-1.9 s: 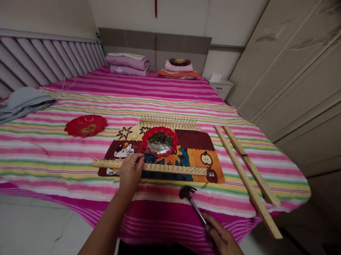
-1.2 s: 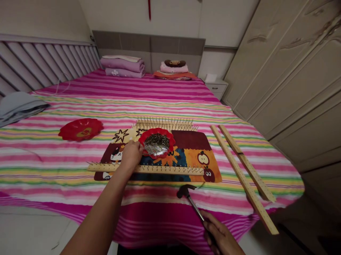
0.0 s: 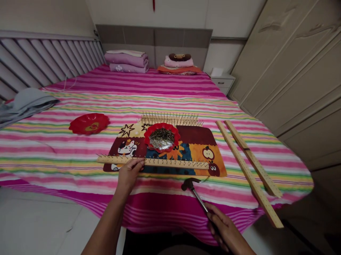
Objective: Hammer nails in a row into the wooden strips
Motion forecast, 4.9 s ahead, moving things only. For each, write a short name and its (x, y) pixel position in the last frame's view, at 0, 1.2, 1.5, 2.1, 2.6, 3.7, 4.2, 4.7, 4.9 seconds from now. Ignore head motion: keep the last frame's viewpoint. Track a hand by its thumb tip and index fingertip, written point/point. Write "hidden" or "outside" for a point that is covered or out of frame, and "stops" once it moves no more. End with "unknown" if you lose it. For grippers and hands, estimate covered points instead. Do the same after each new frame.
claw hammer: (199, 200) (157, 169) (176, 186) (198, 200) stops
small metal nail: hidden hidden hidden hidden (140, 150) (138, 161) (140, 159) stops
left hand: (145, 161)/(145, 159) (144, 163)/(146, 163) (145, 163)/(146, 162) (147, 145)/(145, 147) (135, 150)/(134, 154) (138, 162)/(137, 163) (140, 159)/(140, 159) stops
right hand: (208, 210)/(203, 203) (167, 180)/(160, 170) (186, 201)/(179, 188) (207, 210)/(200, 203) (207, 211)/(200, 203) (206, 213)/(199, 205) stops

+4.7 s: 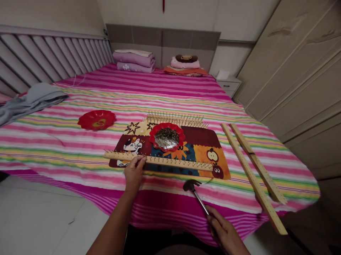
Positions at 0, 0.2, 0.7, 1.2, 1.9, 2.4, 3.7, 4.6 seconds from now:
claw hammer: (200, 201) (200, 201) (182, 190) (158, 167) (191, 218) (187, 217) (205, 203) (205, 204)
wooden strip with nails: (159, 161) (159, 161) (159, 161) (159, 161) (172, 163) (180, 164) (183, 164) (183, 164)
right hand: (207, 215)/(202, 206) (207, 214)/(202, 206) (191, 205)/(185, 194) (167, 178)/(161, 170) (201, 237)/(189, 221) (198, 236)/(186, 220) (214, 215)/(204, 207) (213, 215)/(205, 208)

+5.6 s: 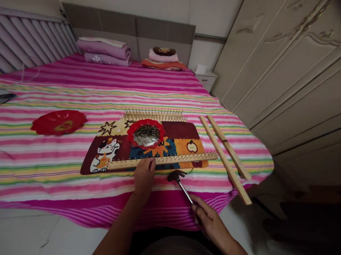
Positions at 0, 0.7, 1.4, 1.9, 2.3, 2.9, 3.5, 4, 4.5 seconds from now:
claw hammer: hidden (174, 172) (185, 193) stops
left hand: (154, 160)/(155, 160) (153, 162)/(155, 162) (135, 141)/(134, 143) unknown

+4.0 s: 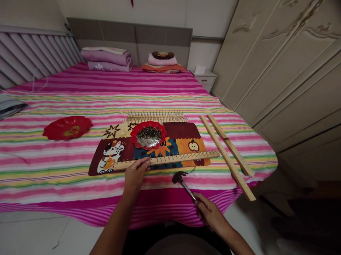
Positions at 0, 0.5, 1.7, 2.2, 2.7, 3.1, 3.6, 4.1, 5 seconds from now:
claw hammer: (189, 191) (188, 190) (184, 191) (185, 189) (185, 190) (185, 190) (185, 190) (185, 190) (164, 170)
left hand: (150, 161)/(149, 158) (151, 161)/(151, 159) (142, 155)/(144, 153) (142, 144)/(140, 144) unknown
right hand: (195, 199)/(189, 195) (194, 201)/(188, 196) (192, 202)/(185, 193) (191, 198)/(186, 194) (191, 198)/(185, 194) (191, 198)/(186, 194) (191, 199)/(186, 194) (192, 199)/(186, 193) (174, 181)/(167, 173)

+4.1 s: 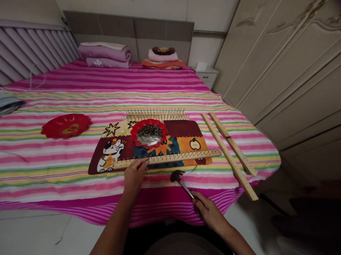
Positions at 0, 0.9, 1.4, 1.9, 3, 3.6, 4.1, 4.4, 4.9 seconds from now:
claw hammer: (186, 189) (165, 170) (186, 191) (186, 190) (186, 190) (159, 165) (175, 184) (185, 190) (185, 188)
left hand: (148, 161)/(149, 159) (148, 162)/(150, 161) (137, 145)/(139, 145) (143, 134)/(137, 137) (144, 161)/(143, 162) (144, 162)/(145, 162) (143, 163)/(144, 163) (137, 147)/(138, 147) (146, 142)/(145, 144)
right hand: (193, 198)/(187, 192) (175, 181)/(168, 172) (194, 200)/(187, 195) (193, 197)/(187, 195) (193, 199)/(187, 194) (170, 178)/(163, 170) (185, 196)/(177, 188) (193, 199)/(186, 194) (192, 196)/(186, 195)

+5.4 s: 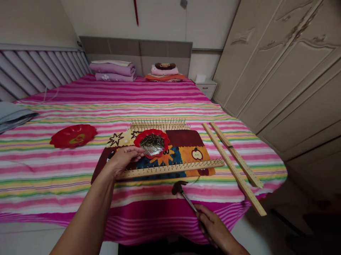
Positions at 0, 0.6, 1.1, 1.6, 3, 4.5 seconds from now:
claw hammer: (189, 201) (189, 202) (188, 203) (179, 196) (190, 200) (167, 185)
left hand: (143, 152)/(145, 152) (141, 170)/(139, 170) (141, 171)/(140, 171) (143, 172)/(144, 173) (144, 149)/(145, 152) (138, 174)/(139, 174)
right hand: (195, 209)/(190, 208) (196, 210)/(191, 209) (195, 210)/(190, 210) (189, 209)/(183, 202) (198, 209)/(191, 207) (177, 198)/(169, 190)

